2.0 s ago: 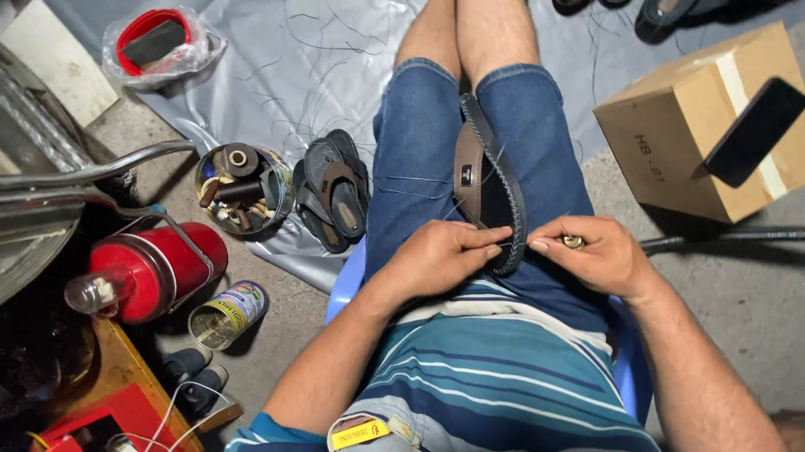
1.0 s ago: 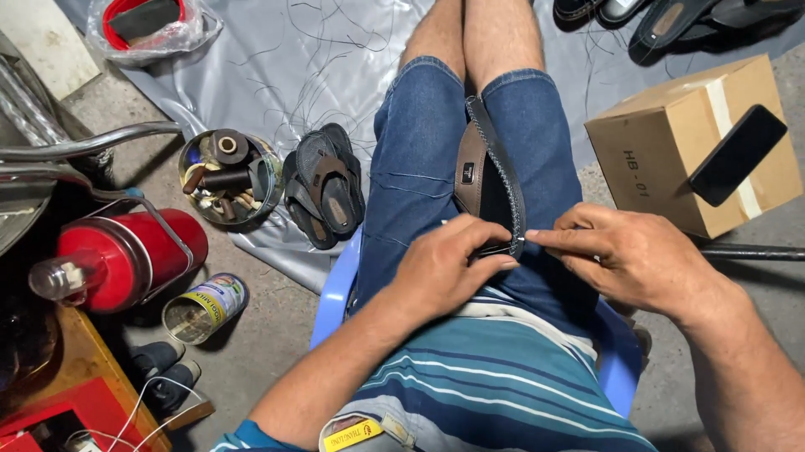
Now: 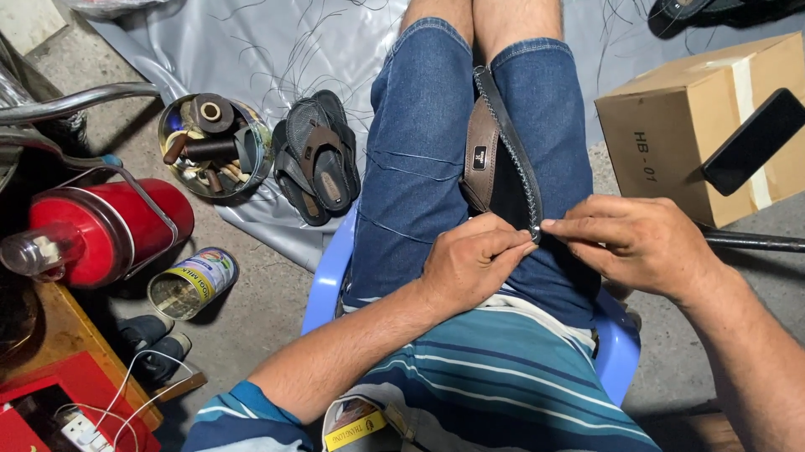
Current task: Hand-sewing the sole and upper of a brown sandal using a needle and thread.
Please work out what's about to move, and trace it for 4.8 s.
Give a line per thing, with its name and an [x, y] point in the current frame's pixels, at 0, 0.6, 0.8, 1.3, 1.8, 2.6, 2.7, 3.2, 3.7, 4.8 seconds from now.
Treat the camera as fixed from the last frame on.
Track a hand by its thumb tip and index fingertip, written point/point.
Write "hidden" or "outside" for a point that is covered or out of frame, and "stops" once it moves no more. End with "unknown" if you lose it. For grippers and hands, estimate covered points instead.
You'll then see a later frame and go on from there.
brown sandal with black sole: [501, 157] [508, 165] [507, 162] [504, 155] [502, 157] [491, 157] [491, 157] [461, 158] [453, 155] [450, 155]
brass-handled sewing awl: hidden [530, 224] [533, 225] [538, 226] [572, 224] [779, 249] outside [537, 207] [462, 220] hidden
thin sewing thread: [409, 169] [419, 171] [418, 171] [422, 176] [422, 166] [430, 195] [428, 202] [390, 177] hidden hidden
left hand: [524, 249]/[528, 242] [507, 249]/[503, 248] [507, 251]/[521, 241] [515, 242]/[537, 206] [513, 229]/[538, 203] [377, 193]/[381, 175] [245, 179]/[233, 162] [509, 262]/[472, 209] [436, 243]/[426, 209] [452, 243]/[441, 203]
right hand: [575, 244]/[549, 228] [573, 244]/[549, 222] [572, 242]/[550, 220] [570, 249]/[548, 224] [605, 255]/[578, 212] [793, 231]/[780, 203] outside [553, 237]/[541, 211] [486, 234]/[470, 220] [482, 225]/[461, 216]

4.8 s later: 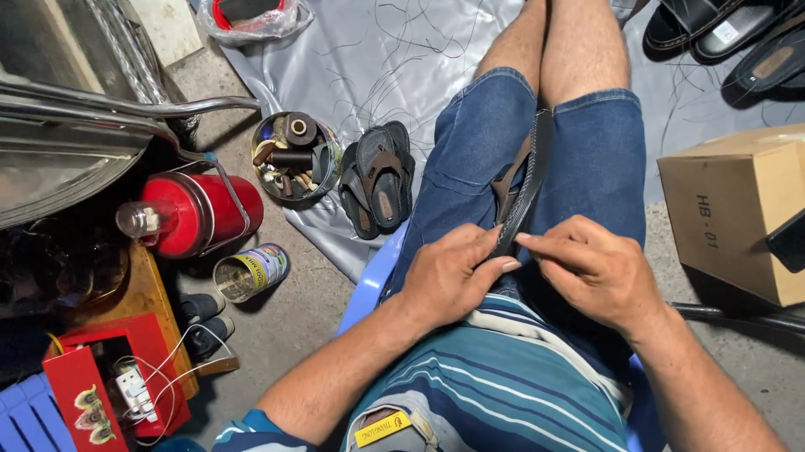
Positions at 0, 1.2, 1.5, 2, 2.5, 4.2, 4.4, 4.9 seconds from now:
brown sandal with black sole: [522, 186] [532, 197] [532, 197] [532, 197] [535, 182] [537, 191] [552, 172] [664, 151]
thin sewing thread: hidden [503, 252] [478, 261] [500, 238] [473, 180] hidden hidden hidden
left hand: [511, 264]/[508, 226] [481, 264]/[487, 246] [451, 290]/[458, 284] [488, 250]/[487, 227] [479, 264]/[533, 239] [547, 200]/[523, 145] [571, 193]/[535, 154] [546, 190]/[631, 160]
right hand: [543, 255]/[524, 242] [553, 272]/[544, 250] [546, 275]/[537, 255] [533, 266]/[526, 250] [536, 281]/[521, 258] outside outside outside

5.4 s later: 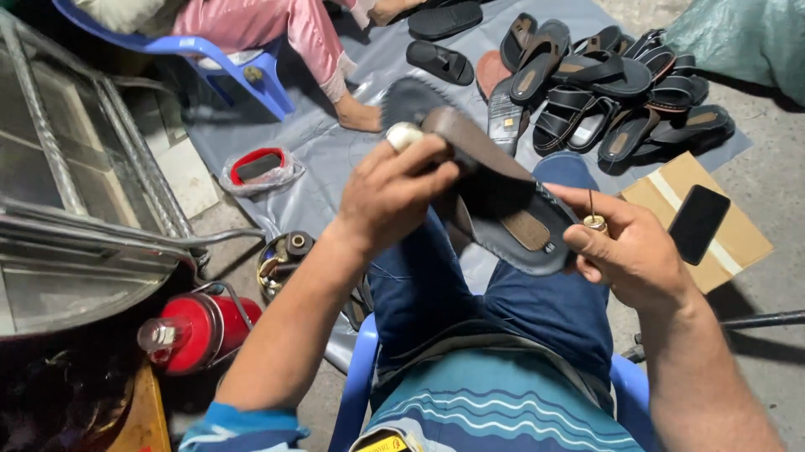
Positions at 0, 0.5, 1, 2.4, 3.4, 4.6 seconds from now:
brown sandal with black sole: [488, 182] [493, 183] [490, 256] [476, 268] [485, 239] [491, 242]
brass-handled sewing awl: [594, 222] [550, 240] [509, 205] [481, 214] [511, 259] [524, 268]
thin sewing thread: hidden hidden [433, 259] [429, 255] [403, 244] [403, 244]
left hand: [434, 179]/[459, 164] [511, 277]/[489, 242] [408, 275]/[416, 292] [173, 241]/[187, 211] [490, 264]/[487, 256] [505, 266]/[505, 258]
right hand: [570, 234]/[551, 187] [525, 238]/[537, 203] [492, 218]/[509, 232] [478, 226]/[483, 234] [549, 276]/[518, 257] [562, 288]/[529, 263]

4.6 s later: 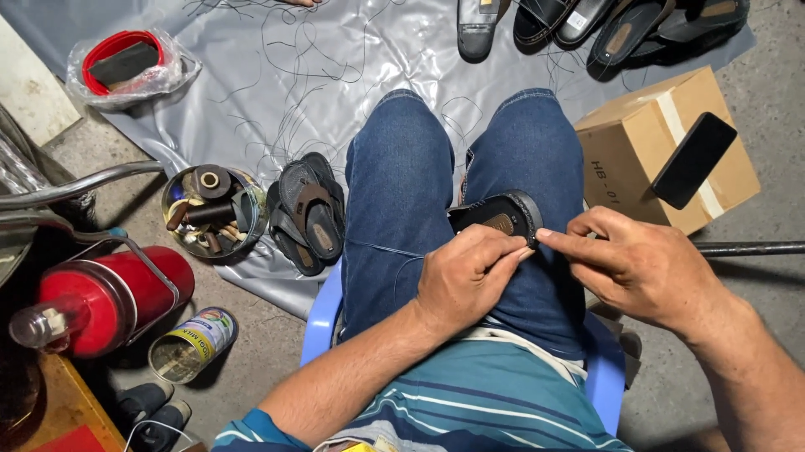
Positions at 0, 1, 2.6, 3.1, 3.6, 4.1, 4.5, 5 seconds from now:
brown sandal with black sole: [501, 217] [530, 211] [506, 235] [517, 240] [524, 221] [508, 245] [511, 216] [503, 213]
brass-handled sewing awl: [536, 240] hidden outside [587, 241] [588, 252] [533, 246] [535, 235] [536, 235]
thin sewing thread: [392, 255] hidden [559, 249] [530, 245] [541, 260] [469, 243] [406, 233] [406, 233]
left hand: [521, 252]/[520, 243] [522, 253]/[537, 241] [474, 260]/[481, 246] [517, 302]/[512, 235] [531, 279]/[536, 266] [452, 258]/[449, 232] [524, 252]/[523, 241] [521, 252]/[525, 241]
right hand: [581, 266]/[545, 236] [568, 266]/[546, 242] [788, 211]/outside [557, 252]/[546, 242] [561, 268]/[545, 254] [588, 272]/[543, 246] [581, 255]/[548, 237] [579, 251]/[547, 232]

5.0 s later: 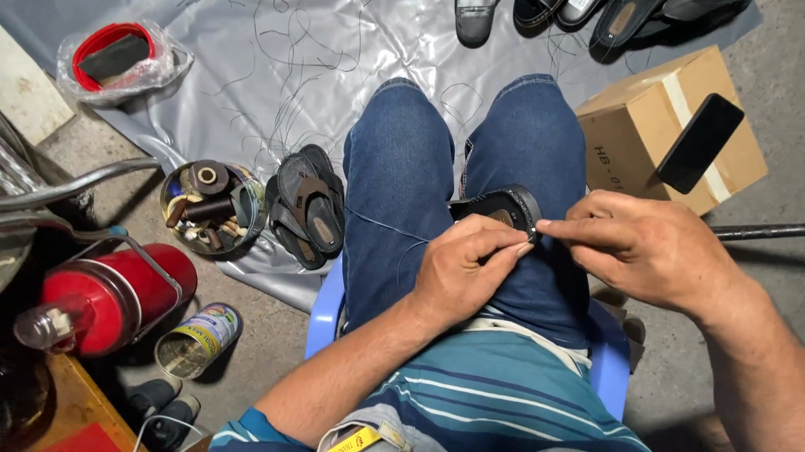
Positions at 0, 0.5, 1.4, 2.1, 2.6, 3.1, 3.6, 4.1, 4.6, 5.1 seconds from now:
brown sandal with black sole: [499, 211] [506, 233] [517, 237] [506, 223] [492, 237] [501, 231] [487, 238] [495, 224] [494, 215] [496, 213]
brass-handled sewing awl: [535, 232] [537, 241] [597, 260] [543, 263] [575, 251] [586, 236] [595, 200] [523, 241] stops
thin sewing thread: [400, 236] [514, 248] [572, 258] [498, 261] [529, 247] [553, 256] [408, 224] [404, 228] [399, 234] [399, 234]
left hand: [518, 252]/[522, 240] [475, 260]/[470, 257] [523, 254]/[549, 232] [491, 267]/[495, 209] [470, 273]/[479, 267] [497, 261]/[508, 235] [336, 197]/[351, 198] [503, 268]/[498, 242] [510, 251]/[510, 241] [519, 252]/[521, 240]
right hand: [579, 249]/[545, 230] [566, 263]/[551, 241] [637, 289]/[610, 250] [526, 268]/[513, 254] [572, 250]/[562, 207] [555, 253]/[543, 247] [605, 226]/[572, 199] [571, 257]/[530, 240] [578, 249]/[537, 234] [571, 247]/[543, 232]

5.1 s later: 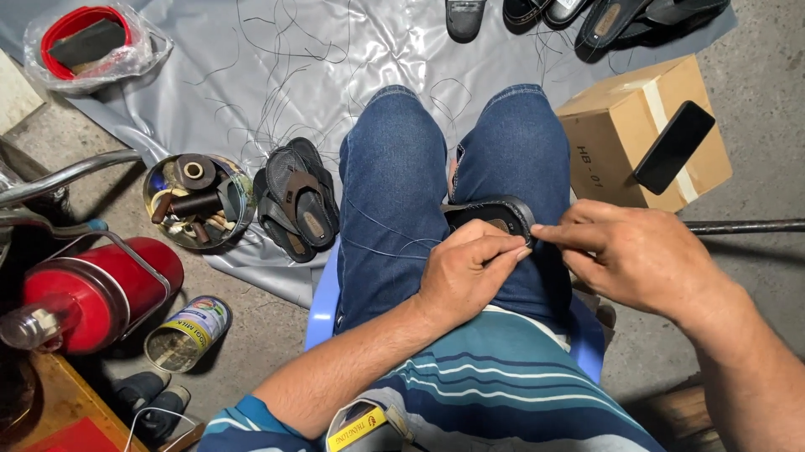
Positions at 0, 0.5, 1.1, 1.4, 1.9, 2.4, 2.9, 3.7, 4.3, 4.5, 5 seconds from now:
brown sandal with black sole: [496, 217] [499, 231] [504, 234] [497, 230] [502, 215] [499, 224] [489, 222] [503, 227] [492, 221] [488, 200] [489, 206]
brass-handled sewing awl: [525, 241] [526, 238] [558, 240] [575, 241] [571, 252] [576, 238] [534, 256] [561, 234] [556, 234] [553, 235] hidden
thin sewing thread: [396, 239] [384, 225] [380, 244] [380, 246] [529, 250] [521, 236] [487, 250] [508, 241] [462, 222] [447, 215] [408, 198]
left hand: [519, 257]/[521, 246] [486, 262]/[485, 260] [497, 255]/[523, 224] [502, 245]/[526, 224] [517, 255]/[524, 233] [504, 246]/[509, 239] [482, 253]/[479, 206] [482, 312]/[489, 260] [512, 258]/[494, 200] [510, 250]/[501, 202] [330, 193]/[341, 179]
right hand: [571, 252]/[542, 236] [565, 255]/[537, 238] [567, 266]/[533, 242] [599, 267]/[573, 226] [546, 263]/[542, 257] [539, 248]/[535, 243] [509, 261]/[503, 250] [531, 249]/[524, 240] [518, 242]/[521, 240] [517, 240]/[521, 236] [625, 203]/[599, 171]

